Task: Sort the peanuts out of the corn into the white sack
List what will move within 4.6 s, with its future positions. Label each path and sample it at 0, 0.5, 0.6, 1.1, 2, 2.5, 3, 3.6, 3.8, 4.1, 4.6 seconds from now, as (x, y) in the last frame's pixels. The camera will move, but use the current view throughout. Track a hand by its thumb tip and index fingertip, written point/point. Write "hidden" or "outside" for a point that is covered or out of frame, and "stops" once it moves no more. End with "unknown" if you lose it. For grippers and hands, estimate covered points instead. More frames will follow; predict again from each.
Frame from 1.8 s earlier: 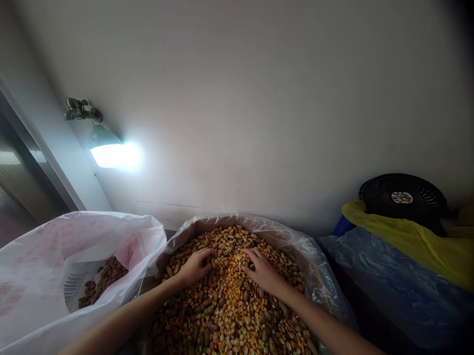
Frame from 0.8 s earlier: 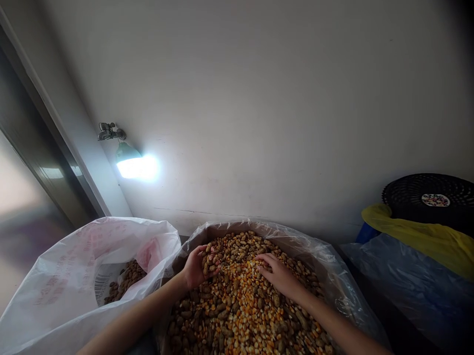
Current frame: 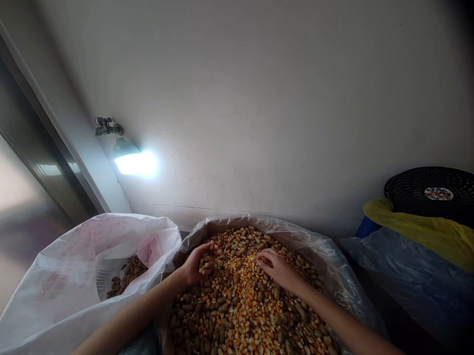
handful of peanuts: (207, 262) (210, 259) (218, 260) (235, 267) (264, 277) stops
handful of peanuts: hidden hidden hidden hidden hidden (216, 254) (213, 251) (206, 248) (207, 248) (210, 255) (213, 254)
left hand: (211, 244)/(216, 248) (215, 244)/(216, 255) (224, 246)/(222, 258) (258, 300)/(268, 293) (217, 258)/(213, 248) (222, 259)/(220, 252) (220, 252)/(220, 249) (204, 235)/(210, 236) (206, 235)/(212, 237) (210, 238)/(217, 241) (212, 239)/(218, 243)
right hand: (258, 260)/(256, 262) (259, 250)/(255, 252) (255, 250)/(247, 256) (244, 276)/(239, 277) (258, 256)/(252, 258) (257, 257)/(251, 260) (258, 256)/(252, 259) (259, 256)/(252, 260) stops

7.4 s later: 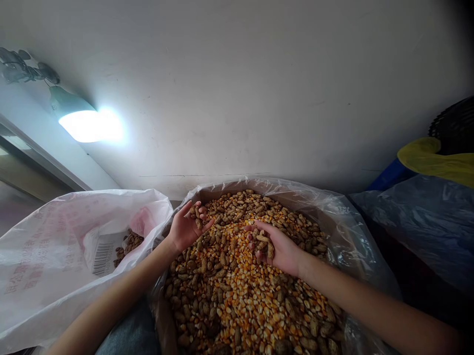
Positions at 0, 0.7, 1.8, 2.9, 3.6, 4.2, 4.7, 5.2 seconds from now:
left hand: (192, 204)/(199, 204) (192, 205)/(198, 204) (193, 205)/(199, 205) (196, 207)/(200, 207) (220, 237)/(216, 231) (220, 236)/(213, 230) (216, 233)/(216, 228) (219, 240)/(220, 225)

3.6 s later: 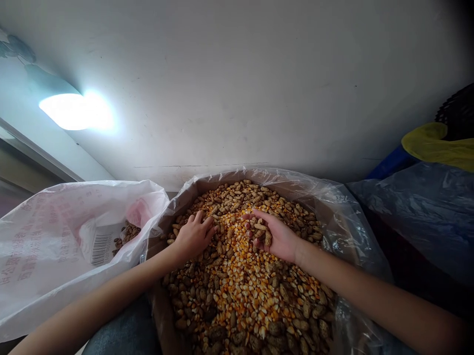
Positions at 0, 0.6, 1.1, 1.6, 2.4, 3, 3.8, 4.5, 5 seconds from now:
left hand: (217, 227)/(213, 221) (217, 225)/(210, 220) (213, 223)/(212, 218) (216, 229)/(217, 215) (208, 216)/(214, 210) (197, 206)/(209, 205) (204, 208)/(210, 207) (202, 205)/(215, 203) (203, 205)/(216, 204)

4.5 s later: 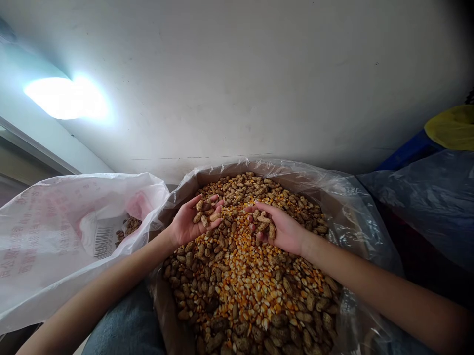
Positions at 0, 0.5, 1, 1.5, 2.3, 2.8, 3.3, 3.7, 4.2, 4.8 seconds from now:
handful of peanuts: (205, 210) (204, 212) (204, 212) (203, 213) (202, 218) (201, 219) hidden hidden hidden hidden
left hand: (203, 198)/(216, 195) (204, 198)/(217, 197) (202, 197)/(214, 196) (202, 198)/(216, 196) (207, 204)/(213, 206) (209, 203)/(208, 209) unknown

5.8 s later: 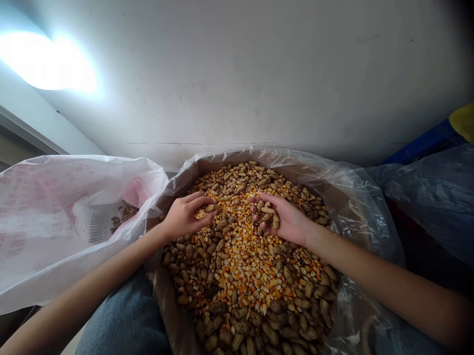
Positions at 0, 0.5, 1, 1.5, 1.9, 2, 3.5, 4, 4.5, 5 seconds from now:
handful of peanuts: hidden hidden hidden hidden hidden hidden hidden hidden (220, 227) (219, 214)

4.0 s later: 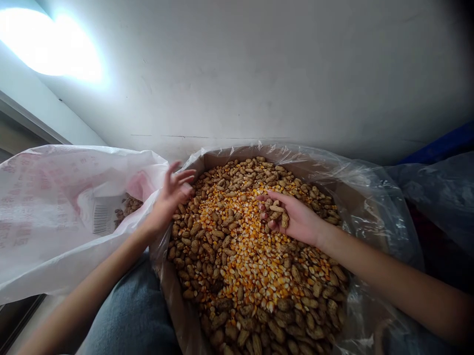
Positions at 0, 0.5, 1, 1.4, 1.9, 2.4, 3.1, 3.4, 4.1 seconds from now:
handful of peanuts: hidden (227, 223) (226, 210) (221, 207) (220, 203) (215, 201) (217, 195) (215, 195) (209, 196)
left hand: (184, 187)/(183, 164) (228, 254)/(240, 237) (232, 194)/(241, 196) (222, 189)/(233, 187) (218, 188)/(230, 186) (215, 188)/(223, 187) (218, 186)/(222, 189) (218, 187)/(221, 190) (216, 183)/(219, 189)

